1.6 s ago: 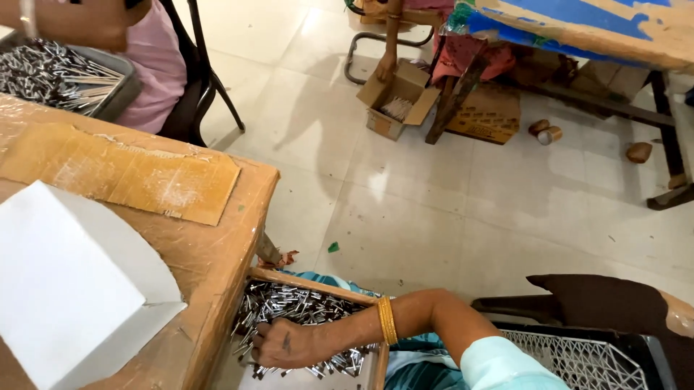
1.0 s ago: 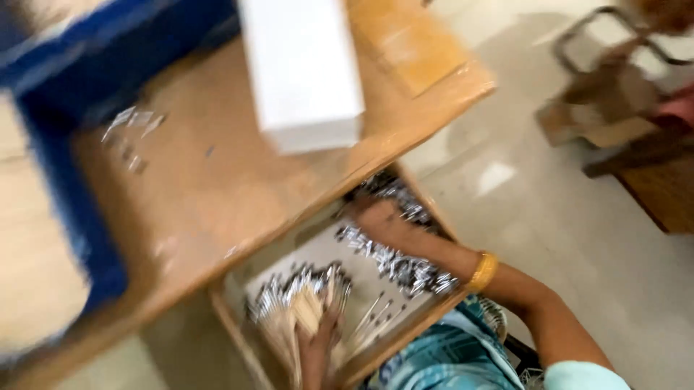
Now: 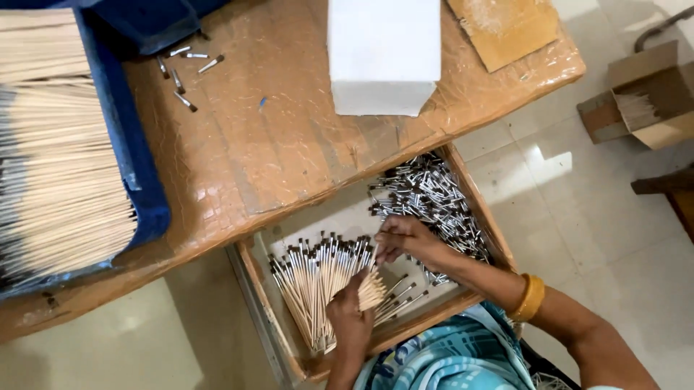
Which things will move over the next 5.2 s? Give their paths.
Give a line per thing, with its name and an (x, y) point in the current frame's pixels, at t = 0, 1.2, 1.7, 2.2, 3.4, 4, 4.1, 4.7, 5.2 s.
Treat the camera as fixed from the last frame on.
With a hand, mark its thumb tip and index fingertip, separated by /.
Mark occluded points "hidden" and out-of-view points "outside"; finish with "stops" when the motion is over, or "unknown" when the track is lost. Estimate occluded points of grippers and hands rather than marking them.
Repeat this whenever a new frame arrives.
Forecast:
bundle of wooden brush handles: (370, 291) hidden (341, 274) (354, 284) (340, 279) (329, 284) (331, 287) (349, 283) (335, 289)
small wooden paintbrush: hidden hidden (367, 251) (384, 260) hidden hidden hidden hidden hidden
small wooden paintbrush: hidden hidden hidden hidden hidden hidden (353, 267) (372, 259) (373, 268)
right hand: (382, 234)/(383, 238) (396, 226)/(392, 228) (402, 222)/(399, 222) (392, 232)/(392, 234) (396, 190)/(382, 180) (366, 198)/(354, 191) (365, 207)/(357, 201) (373, 234)/(373, 239) (376, 194)/(365, 184)

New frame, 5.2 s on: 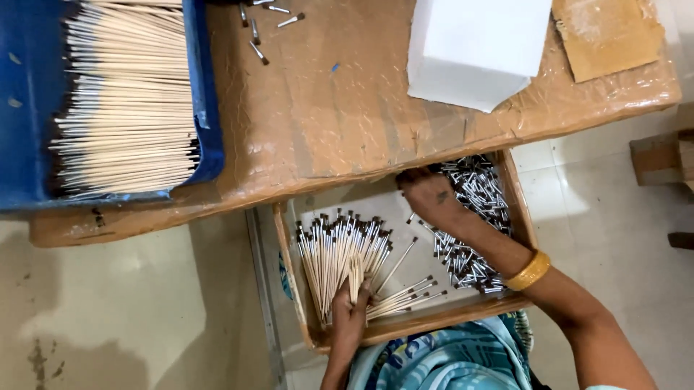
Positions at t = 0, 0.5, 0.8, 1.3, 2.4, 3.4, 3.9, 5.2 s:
bundle of wooden brush handles: (356, 278) (366, 278) (373, 277) (370, 279) (371, 268) (359, 275) (367, 273) (375, 284)
left hand: (368, 284)/(370, 277) (385, 279)/(392, 267) (391, 279)/(393, 273) (394, 276)/(396, 266) (389, 271)/(392, 258) (366, 281)/(367, 268) (383, 274)/(387, 272) (377, 292)/(377, 272)
right hand: (414, 193)/(405, 181) (407, 230)/(405, 234) (407, 240)/(408, 245) (407, 240)/(408, 242) (411, 229)/(407, 228) (430, 216)/(419, 202) (414, 224)/(405, 212) (408, 230)/(404, 226)

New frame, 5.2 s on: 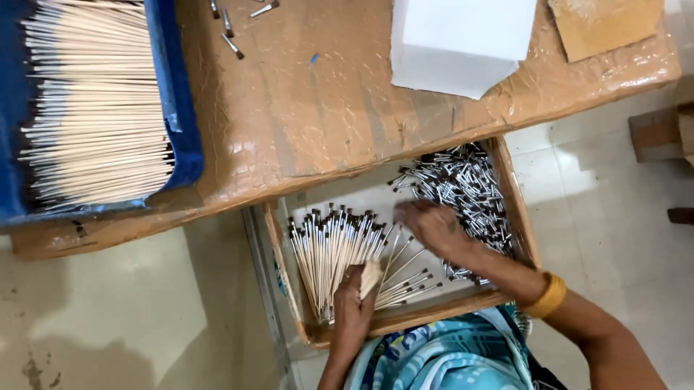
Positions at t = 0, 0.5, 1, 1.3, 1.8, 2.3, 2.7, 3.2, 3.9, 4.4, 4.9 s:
bundle of wooden brush handles: (370, 278) (362, 266) (367, 267) (371, 278) (359, 268) (365, 268) (384, 272) (353, 270) (359, 271) (355, 279) (354, 268)
small wooden paintbrush: hidden (381, 251) (396, 252) hidden hidden hidden hidden hidden hidden hidden hidden
left hand: (372, 286)/(372, 265) (379, 268)/(381, 267) (391, 267)/(392, 259) (367, 288)/(365, 263) (378, 270)/(378, 259) (383, 271)/(386, 265) (381, 278)/(380, 260) (370, 270)/(370, 260) (383, 271)/(386, 262) (359, 285)/(351, 266) (372, 268)/(374, 257)
right hand: (402, 222)/(398, 218) (408, 204)/(411, 198) (405, 232)/(405, 234) (408, 211)/(397, 197) (404, 206)/(401, 201) (410, 218)/(408, 224) (400, 224)/(399, 229) (396, 202)/(393, 199) (400, 228)/(402, 230) (417, 182)/(415, 177) (409, 190)/(407, 186)

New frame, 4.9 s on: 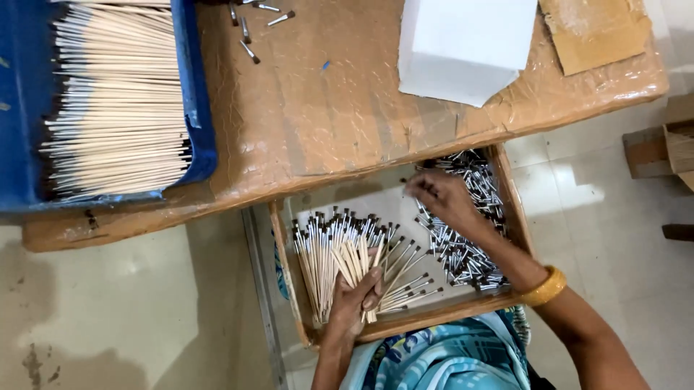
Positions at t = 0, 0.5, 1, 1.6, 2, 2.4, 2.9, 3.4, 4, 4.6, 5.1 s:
small wooden paintbrush: (378, 252) (393, 252) (390, 256) hidden hidden hidden hidden hidden hidden hidden hidden
left hand: (375, 269)/(377, 258) (383, 268)/(388, 259) (384, 274)/(385, 260) (361, 278)/(366, 269) (380, 269)/(384, 256) (386, 272)/(387, 271) (367, 285)/(362, 273) (383, 268)/(384, 252) (386, 265)/(397, 256) (362, 277)/(367, 267) (380, 267)/(385, 258)
right hand: (412, 192)/(410, 188) (407, 224)/(404, 229) (399, 235)/(398, 239) (413, 181)/(412, 175) (408, 217)/(406, 221) (399, 231)/(400, 235) (421, 190)/(417, 176) (406, 209)/(407, 208) (416, 217)/(415, 222) (407, 178)/(401, 163) (406, 218)/(403, 222)

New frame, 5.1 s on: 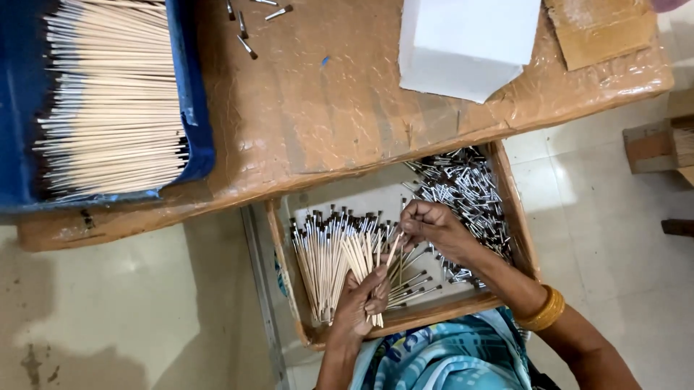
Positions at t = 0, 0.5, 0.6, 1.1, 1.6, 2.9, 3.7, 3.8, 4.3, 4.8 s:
bundle of wooden brush handles: (363, 266) (380, 270) (382, 276) (354, 271) (361, 265) (357, 262) (351, 266) (349, 264) (360, 267) (349, 271)
left hand: (380, 270)/(385, 261) (383, 279)/(385, 264) (377, 287)/(374, 267) (373, 275)/(374, 269) (386, 270)/(391, 257) (376, 265)/(377, 251) (360, 274)/(366, 271) (359, 271)/(364, 270) (377, 267)/(382, 258) (359, 278)/(358, 269)
right hand: (406, 221)/(403, 225) (399, 233)/(400, 238) (397, 233)/(397, 234) (402, 203)/(402, 201) (401, 226)/(400, 232) (399, 215)/(395, 220) (400, 184)/(391, 171) (397, 184)/(391, 173) (395, 226)/(394, 230) (413, 202)/(406, 184)

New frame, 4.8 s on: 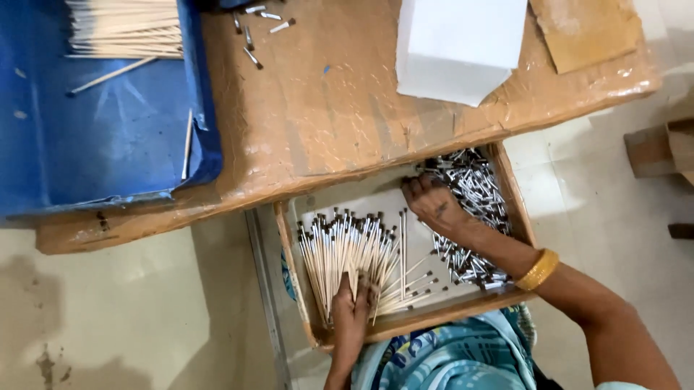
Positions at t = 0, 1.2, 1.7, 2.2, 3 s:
bundle of wooden brush handles: (354, 276) (355, 271) (358, 268) (365, 266) (367, 269)
small wooden paintbrush: hidden hidden (379, 254) (394, 253) hidden
left hand: (364, 283)/(363, 274) (362, 288)/(356, 268) (373, 270)/(374, 271) (388, 269)/(391, 258) (380, 273)/(383, 258)
right hand: (416, 206)/(408, 188) (410, 193)/(403, 179) (400, 203)/(399, 201) (399, 231)/(398, 236) (403, 214)/(400, 213)

